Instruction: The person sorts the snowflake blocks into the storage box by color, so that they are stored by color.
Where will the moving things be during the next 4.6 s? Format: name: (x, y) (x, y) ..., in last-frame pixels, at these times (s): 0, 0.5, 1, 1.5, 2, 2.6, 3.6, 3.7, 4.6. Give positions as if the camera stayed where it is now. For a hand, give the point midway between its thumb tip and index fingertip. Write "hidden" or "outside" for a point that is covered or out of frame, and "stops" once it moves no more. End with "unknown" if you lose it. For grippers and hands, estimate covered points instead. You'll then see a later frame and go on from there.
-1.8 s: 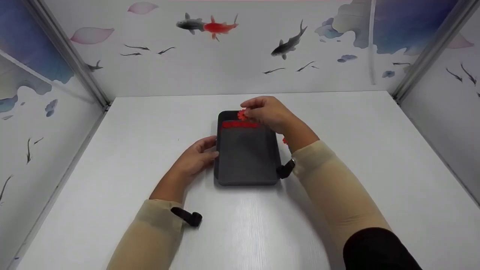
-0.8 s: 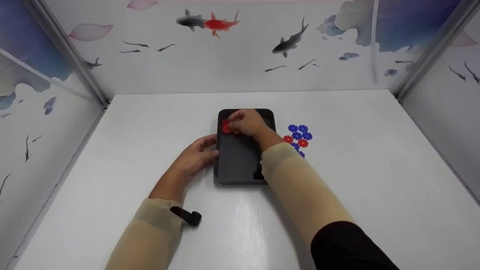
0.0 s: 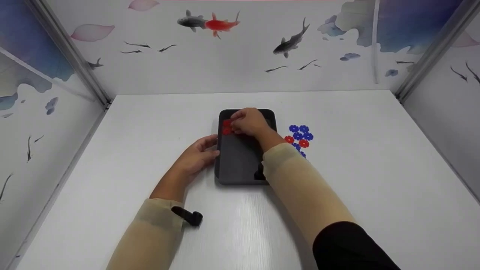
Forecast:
red snowflake block: (304, 143) (304, 143) (304, 143) (304, 143) (304, 143) (304, 143) (309, 145) (310, 143) (261, 118)
right hand: (235, 123) (239, 111) (277, 112) (304, 123) (308, 134) (307, 140) (309, 145) (309, 145) (266, 116)

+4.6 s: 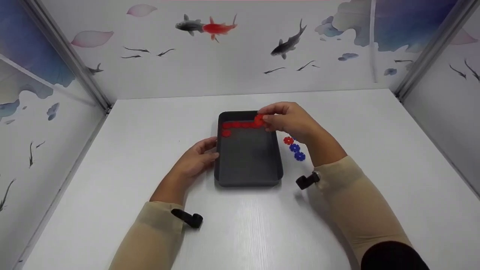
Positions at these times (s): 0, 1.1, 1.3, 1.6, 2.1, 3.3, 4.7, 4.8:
red snowflake block: (259, 119) (238, 127) (237, 131) stops
right hand: (264, 117) (242, 123) (242, 125) (243, 126) (242, 122) (289, 117) (289, 139) (289, 140)

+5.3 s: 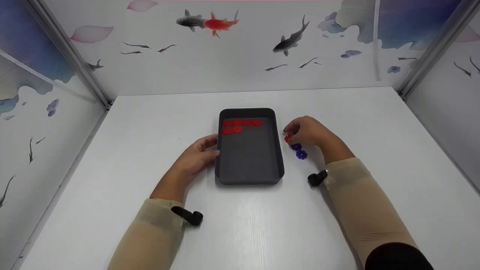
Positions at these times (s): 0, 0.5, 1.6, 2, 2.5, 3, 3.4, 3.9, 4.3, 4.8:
red snowflake block: (289, 138) (289, 138) (262, 119) (246, 119) (246, 128) stops
right hand: (290, 139) (288, 138) (266, 117) (248, 115) (251, 122) (252, 118) (259, 110) (282, 113) (297, 115) (307, 119)

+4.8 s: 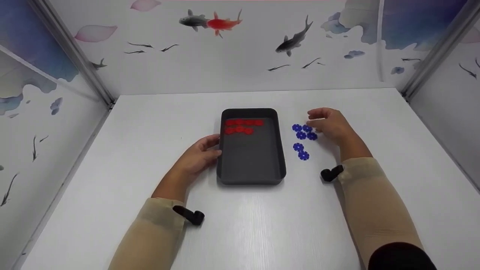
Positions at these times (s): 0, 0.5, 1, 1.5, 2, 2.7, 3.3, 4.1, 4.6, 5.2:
blue snowflake block: (307, 127) (307, 127) (308, 127) (305, 118) (283, 115) (244, 116) (228, 130) (228, 143) stops
right hand: (309, 120) (309, 127) (309, 124) (310, 116) (288, 114) (250, 115) (231, 125) (234, 136) (234, 120) (275, 109)

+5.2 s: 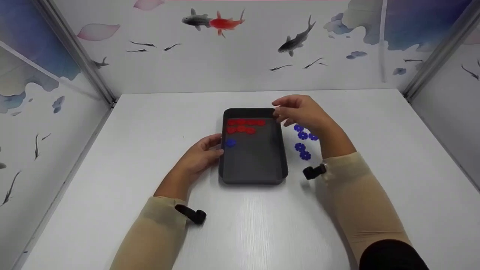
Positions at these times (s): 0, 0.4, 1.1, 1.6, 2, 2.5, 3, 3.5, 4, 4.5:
blue snowflake block: (313, 136) (313, 136) (313, 136) (313, 136) (314, 136) (316, 136) (313, 128) (284, 130) (250, 126) (238, 130)
right hand: (277, 109) (311, 113) (317, 126) (316, 134) (315, 136) (318, 131) (316, 120) (287, 121) (252, 119) (239, 122)

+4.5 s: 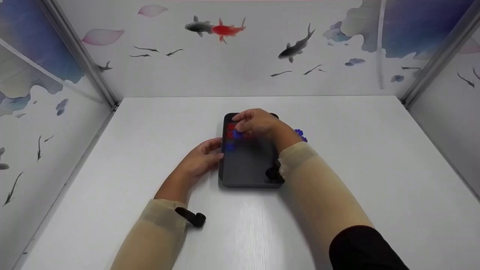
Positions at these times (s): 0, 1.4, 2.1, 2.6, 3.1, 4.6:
blue snowflake block: (238, 134) (240, 146) stops
blue snowflake block: (299, 132) (299, 132) (299, 132) (299, 132) (297, 132) (282, 119)
right hand: (240, 126) (245, 121) (284, 118) (298, 121) (300, 131) (286, 118)

